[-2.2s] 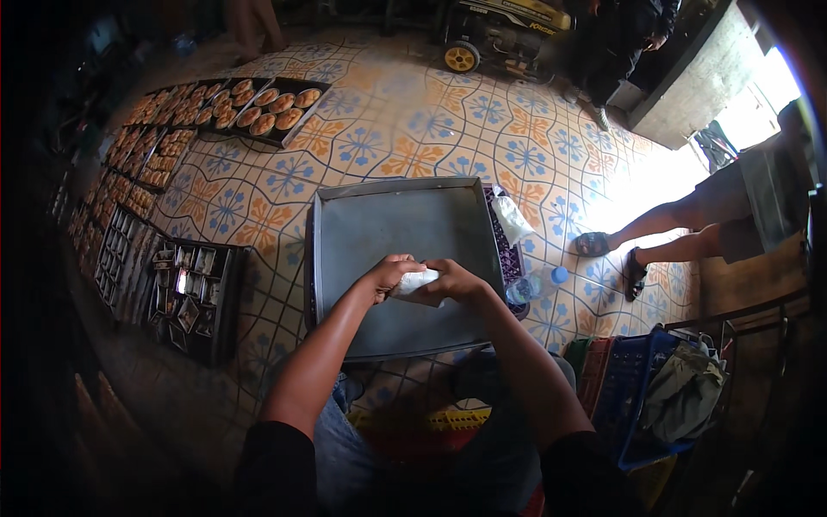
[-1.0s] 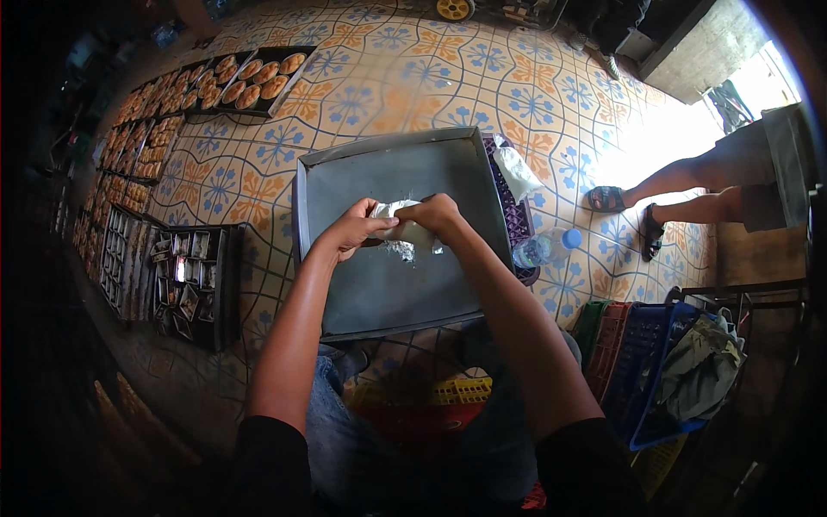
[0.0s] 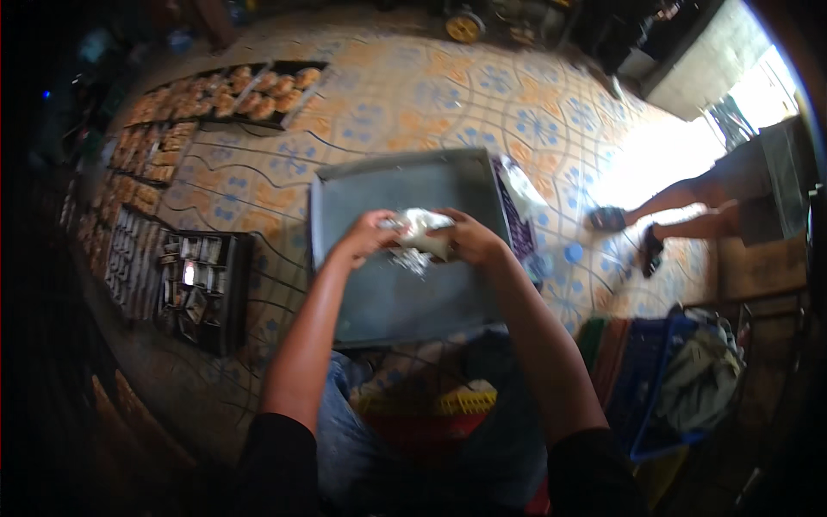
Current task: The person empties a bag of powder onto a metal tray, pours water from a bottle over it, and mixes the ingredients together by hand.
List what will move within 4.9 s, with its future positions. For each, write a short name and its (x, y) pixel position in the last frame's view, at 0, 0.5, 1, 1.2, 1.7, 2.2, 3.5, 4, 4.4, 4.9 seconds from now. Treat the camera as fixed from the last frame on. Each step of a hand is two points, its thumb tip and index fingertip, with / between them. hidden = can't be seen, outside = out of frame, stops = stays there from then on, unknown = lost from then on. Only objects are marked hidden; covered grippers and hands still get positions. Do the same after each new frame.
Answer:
plastic bag of white powder: (420, 230) (431, 240) (441, 251) (425, 245) (428, 250) (432, 246) (432, 243) (429, 226) (421, 240) (422, 242)
left hand: (412, 230)/(409, 223) (420, 233)/(417, 231) (420, 247)/(418, 243) (415, 241)/(414, 238) (417, 245)/(415, 242) (416, 255)/(418, 244) (416, 225)/(425, 221) (405, 238)/(401, 218) (404, 235)/(399, 238) (405, 236)/(400, 242)
right hand: (435, 233)/(430, 217) (439, 242)/(434, 224) (439, 254)/(434, 238) (432, 250)/(429, 232) (435, 252)/(432, 232) (443, 260)/(433, 231) (455, 254)/(431, 236) (436, 247)/(441, 205) (430, 245)/(430, 225) (432, 244)/(429, 228)

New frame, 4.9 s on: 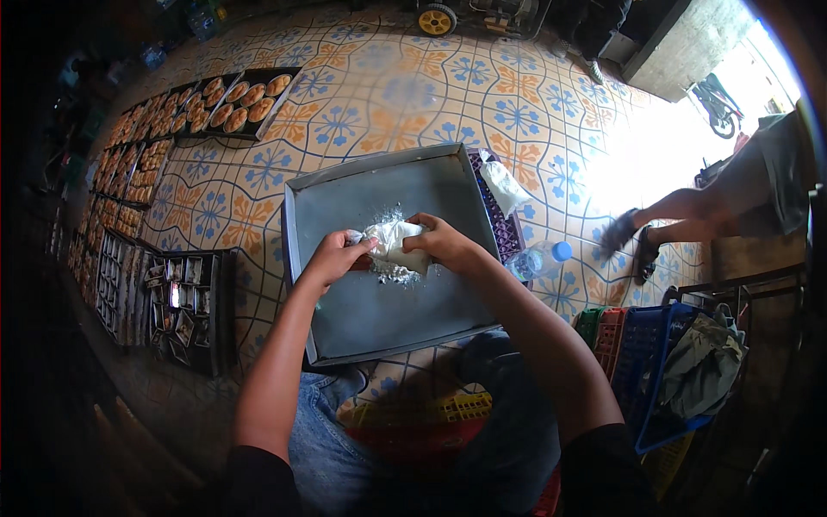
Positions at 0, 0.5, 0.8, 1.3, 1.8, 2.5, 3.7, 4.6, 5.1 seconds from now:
plastic bag of white powder: (395, 246) (395, 248) (395, 250) (395, 246) (395, 242) (394, 240) (395, 230) (450, 246) (528, 195)
left hand: (375, 241)/(372, 247) (377, 246)/(369, 253) (375, 246)/(374, 243) (373, 234)/(365, 238) (372, 232)/(358, 237) (370, 230)/(361, 233) (379, 219)/(374, 205) (449, 250)/(431, 200) (420, 242)/(408, 205)
right hand: (405, 247)/(402, 229) (402, 251)/(401, 234) (402, 250)/(399, 236) (402, 247)/(400, 233) (400, 245)/(402, 227) (401, 245)/(404, 224) (417, 245)/(398, 233) (456, 261)/(445, 216) (523, 210)/(522, 190)

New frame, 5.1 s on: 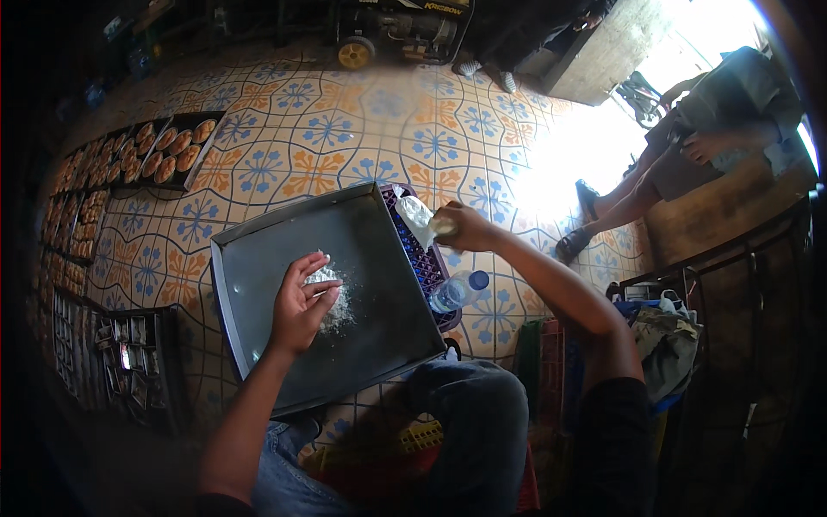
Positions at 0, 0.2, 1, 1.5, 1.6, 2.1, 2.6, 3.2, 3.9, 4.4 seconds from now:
plastic bag of white powder: (439, 227) (434, 249) (415, 264) stops
clear plastic water bottle: (457, 291) (457, 291) (457, 291) (430, 296) (402, 344) (338, 348) (345, 338) (341, 336) (351, 329) (378, 304)
blue bottle cap: (478, 280) (478, 280) (478, 280) (415, 285) (370, 331) (287, 338) (299, 326) (300, 323) (287, 315) (200, 294)
left hand: (335, 291)/(320, 255) (341, 296)/(327, 261) (336, 299)/(322, 264) (349, 340)/(344, 299) (370, 362)/(366, 320) (305, 333)/(291, 327) (313, 312)/(299, 328) (312, 310)/(296, 316) (304, 304)/(288, 316) (217, 278)/(213, 294)
right hand: (438, 242)/(436, 222) (421, 262)/(424, 240) (472, 292)/(458, 256) (438, 336)/(431, 285) (424, 367)/(406, 314) (370, 370)/(356, 334) (368, 361)/(360, 320) (366, 359)/(358, 322) (371, 360)/(366, 320) (384, 342)/(384, 280)

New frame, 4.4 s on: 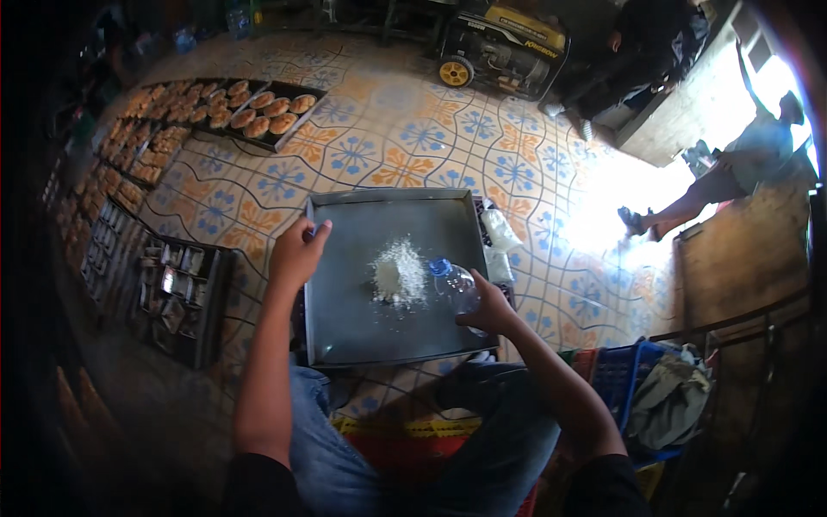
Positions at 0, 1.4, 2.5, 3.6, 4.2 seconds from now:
clear plastic water bottle: (457, 290) (452, 287) (448, 284) (445, 280) (446, 272)
blue bottle cap: (310, 233) (330, 237) stops
left hand: (329, 225)/(315, 240) (340, 241)/(329, 237) stops
right hand: (454, 323)/(466, 271) (462, 317)/(468, 274) (462, 310)/(464, 274) (461, 304)/(459, 267) (452, 301)/(456, 260)

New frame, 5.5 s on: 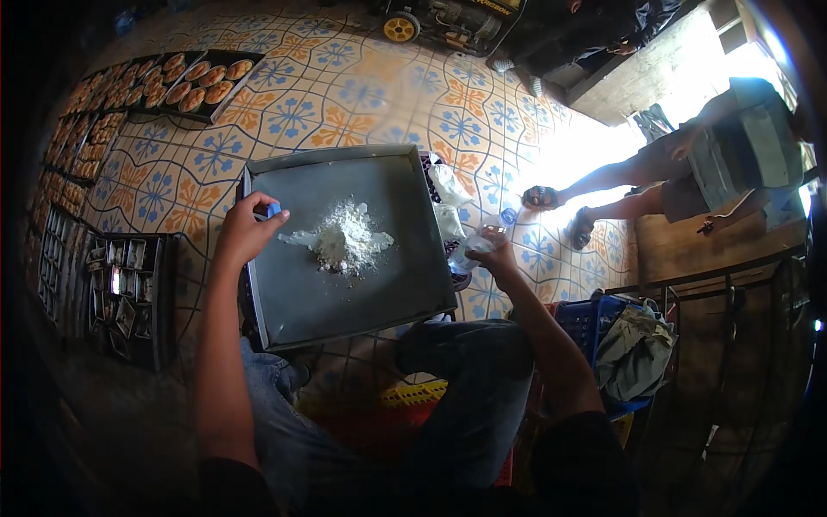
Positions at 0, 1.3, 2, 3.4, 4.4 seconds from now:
clear plastic water bottle: (477, 247) (388, 248) (434, 234) (385, 251) (453, 223)
blue bottle cap: (273, 209) (266, 233) hidden (289, 248) (280, 242)
left hand: (281, 218)/(268, 212) (276, 241)/(271, 226) (323, 269)/(330, 245) (297, 261)/(292, 241) (287, 256)/(280, 236)
right hand: (465, 254)/(476, 234) (376, 276)/(379, 227) (428, 257)/(428, 209) (392, 272)/(392, 239) (443, 236)/(457, 202)

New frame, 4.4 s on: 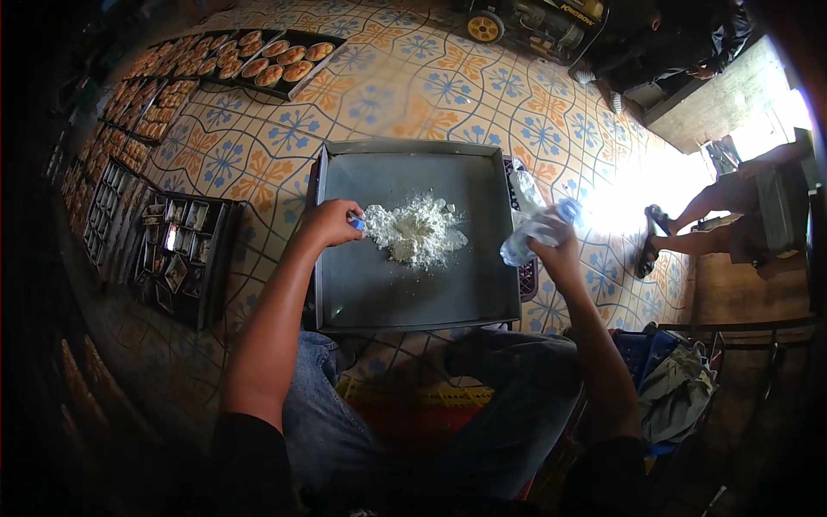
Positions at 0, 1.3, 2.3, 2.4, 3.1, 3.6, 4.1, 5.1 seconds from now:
clear plastic water bottle: (536, 234) (554, 258) stops
blue bottle cap: (358, 224) (403, 226) hidden hidden hidden hidden hidden hidden
heap of white powder and dough: (417, 231) (417, 231) (434, 224) (415, 225) (419, 231) (417, 224) (417, 233) (418, 225)
left hand: (363, 238)/(359, 217) (409, 244)/(402, 228) (436, 245)/(428, 211) (409, 231)/(398, 205) (391, 244)/(373, 221) (412, 243)/(400, 221) (403, 238)/(403, 219) (408, 236)/(407, 211)
right hand: (525, 246)/(544, 213) (499, 224)/(482, 195) (471, 265)/(474, 238) (461, 265)/(465, 238) (477, 270)/(483, 251) (427, 233)/(446, 218) (425, 240)/(422, 226) (427, 235)/(425, 212)

